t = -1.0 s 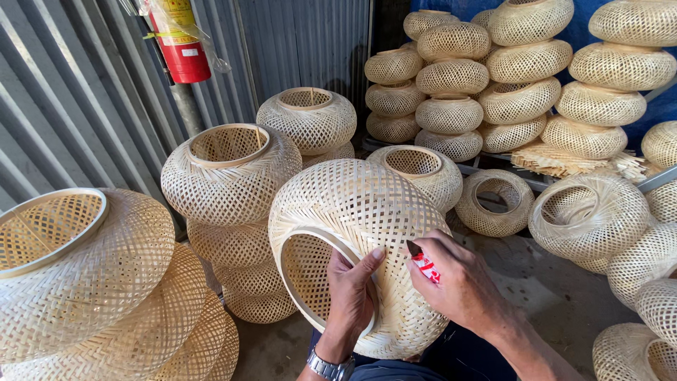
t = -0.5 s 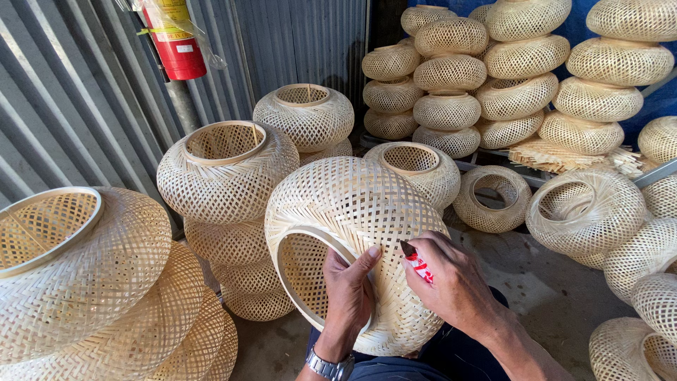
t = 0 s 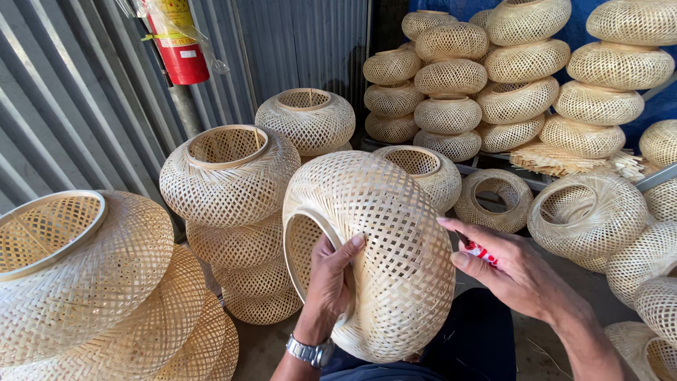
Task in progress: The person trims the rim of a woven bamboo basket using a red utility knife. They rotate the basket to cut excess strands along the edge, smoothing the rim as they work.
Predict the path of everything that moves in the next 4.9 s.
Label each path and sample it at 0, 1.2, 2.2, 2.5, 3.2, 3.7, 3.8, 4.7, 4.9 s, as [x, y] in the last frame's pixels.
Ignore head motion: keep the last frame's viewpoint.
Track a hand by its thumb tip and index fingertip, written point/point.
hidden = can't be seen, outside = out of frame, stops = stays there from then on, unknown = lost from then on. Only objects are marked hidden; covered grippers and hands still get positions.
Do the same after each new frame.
round woven bamboo basket: [368, 252] [368, 253] [361, 251] [358, 251] [352, 250] [359, 249] [358, 248] [366, 243] [377, 239]
red utility knife: [476, 250] [433, 274] [431, 277] [432, 279] [464, 272] [431, 278] [426, 279] [458, 208] [501, 184]
left hand: [359, 238]/[359, 218] [364, 240]/[363, 222] [379, 235]/[379, 216] [376, 235]/[376, 217] [367, 229]/[366, 212] [383, 233]/[384, 217] [383, 234]/[385, 218] [366, 226]/[369, 221] [326, 204]/[338, 201]
right hand: [456, 263]/[447, 222] [417, 275]/[423, 259] [416, 288]/[394, 249] [419, 292]/[395, 256] [455, 289]/[444, 256] [432, 298]/[400, 244] [428, 297]/[397, 253] [447, 214]/[424, 200] [501, 196]/[496, 169]

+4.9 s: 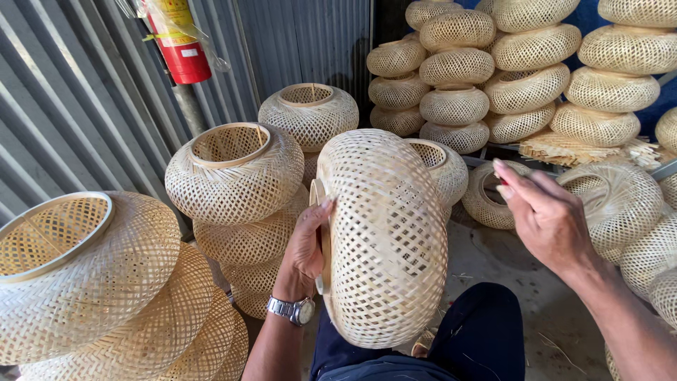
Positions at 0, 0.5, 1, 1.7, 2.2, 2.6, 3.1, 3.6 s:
round woven bamboo basket: [379, 238] [379, 229] [369, 220] [322, 226] [323, 237] [336, 242] [354, 238] [352, 229]
red utility knife: [504, 180] [496, 245] [489, 303] [412, 257] [422, 255] [429, 254] [445, 235] [461, 216]
left hand: [326, 204]/[339, 200] [316, 205]/[329, 197] [322, 205]/[334, 196] [329, 229]/[340, 223] [335, 235]/[345, 227] [343, 223]/[354, 217] [337, 225]/[346, 210] [377, 246]/[363, 221]
right hand: [504, 192]/[499, 165] [488, 253]/[482, 224] [482, 283]/[466, 250] [408, 273]/[407, 218] [407, 264]/[393, 226] [435, 263]/[403, 239] [498, 205]/[500, 171] [458, 230]/[456, 201]

